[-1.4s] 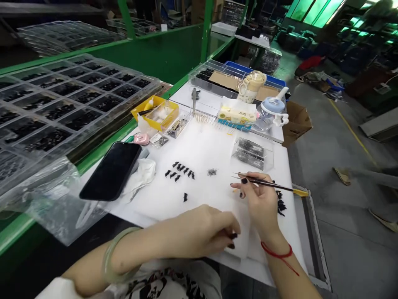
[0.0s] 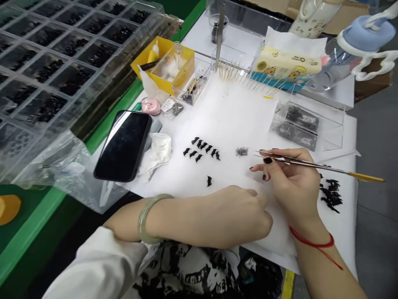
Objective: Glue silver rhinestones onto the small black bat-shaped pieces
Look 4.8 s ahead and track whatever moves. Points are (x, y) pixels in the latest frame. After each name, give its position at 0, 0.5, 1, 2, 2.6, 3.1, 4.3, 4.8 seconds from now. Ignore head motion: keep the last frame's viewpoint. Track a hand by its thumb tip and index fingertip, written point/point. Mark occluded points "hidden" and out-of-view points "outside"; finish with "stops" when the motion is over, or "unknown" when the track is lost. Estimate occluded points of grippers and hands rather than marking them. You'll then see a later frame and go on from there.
long tweezers with yellow end: (318, 166) (309, 164) (294, 166) (293, 165) (291, 163) (289, 163) hidden (318, 190)
small black bat-shaped piece: (269, 212) (253, 222) stops
small black bat-shaped piece: (209, 180) (209, 182) hidden hidden hidden hidden (261, 184) (266, 201)
left hand: (245, 215)/(248, 228) (203, 183)/(206, 176) (302, 284)/(306, 278) (287, 260)/(295, 247) (281, 258)/(293, 251) (284, 255)/(290, 246) (257, 194)/(263, 189) (259, 205)/(270, 206)
right hand: (263, 156)/(273, 155) (260, 155)/(268, 156) (254, 157)/(257, 159) (252, 160)/(254, 161) stops

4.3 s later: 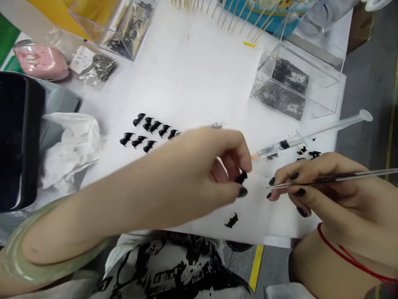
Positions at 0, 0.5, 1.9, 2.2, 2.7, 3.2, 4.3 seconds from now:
long tweezers with yellow end: hidden (312, 172) hidden (320, 180) (313, 183) (314, 182) (310, 172)
small black bat-shaped piece: (241, 178) (246, 197) (244, 184) (244, 184) (243, 184) (243, 184) (245, 187)
left hand: (236, 192)/(244, 183) (240, 201)/(253, 200) (245, 190)/(250, 184) (247, 190)/(249, 184) (250, 190)/(250, 184) (247, 192)/(250, 185) (246, 190)/(251, 188)

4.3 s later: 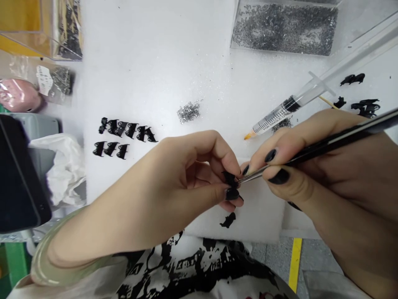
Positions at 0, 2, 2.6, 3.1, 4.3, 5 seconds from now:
long tweezers with yellow end: (336, 141) hidden hidden outside outside outside
small black bat-shaped piece: (231, 180) (239, 189) (251, 209) stops
left hand: (234, 183)/(237, 182) (233, 201)/(238, 191) (241, 213)/(254, 211) (237, 212)/(252, 211) (239, 210)/(254, 215) (237, 211)/(258, 213)
right hand: (264, 161)/(261, 163) (375, 105)/(396, 97) (334, 100)/(343, 100) (329, 100)/(341, 96) (334, 102)/(351, 99) (337, 115)/(330, 117)

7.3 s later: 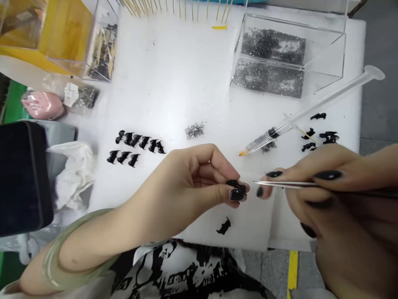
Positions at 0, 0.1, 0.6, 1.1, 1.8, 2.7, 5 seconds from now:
long tweezers with yellow end: (348, 190) (334, 200) (320, 197) (315, 205) (314, 198) hidden hidden
left hand: (247, 187)/(233, 184) (243, 183)/(234, 176) (245, 187)/(234, 177) (246, 191)/(236, 177) (245, 192)/(234, 182) (237, 188)/(235, 187) (244, 191)/(236, 190)
right hand: (298, 193)/(329, 195) (277, 192)/(297, 201) (271, 189)/(307, 199) (257, 200)/(275, 204) (272, 190)/(294, 196) unknown

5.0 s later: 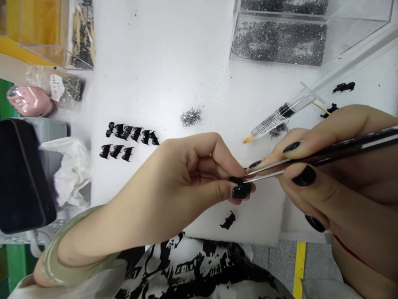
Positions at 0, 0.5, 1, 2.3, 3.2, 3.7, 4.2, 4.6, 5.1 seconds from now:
long tweezers with yellow end: hidden (341, 146) (343, 148) (365, 153) (354, 156) hidden hidden hidden hidden
small black bat-shaped piece: (238, 182) (238, 182) (238, 184) (238, 181) (238, 183) (246, 194) (249, 215) (247, 217) (246, 191)
left hand: (250, 182)/(240, 183) (252, 185)/(241, 185) (246, 186)/(241, 188) (249, 184)/(242, 180) (251, 185)/(243, 176) (252, 196)/(256, 182) unknown

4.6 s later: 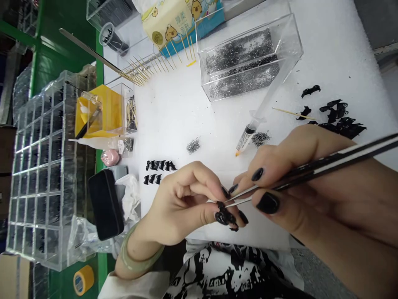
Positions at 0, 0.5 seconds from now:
long tweezers with yellow end: (323, 166) (309, 146)
small black bat-shaped piece: (223, 208) (225, 192)
left hand: (222, 220)/(218, 198) (230, 204)/(226, 188)
right hand: (253, 190)/(253, 189) (250, 169)/(256, 174)

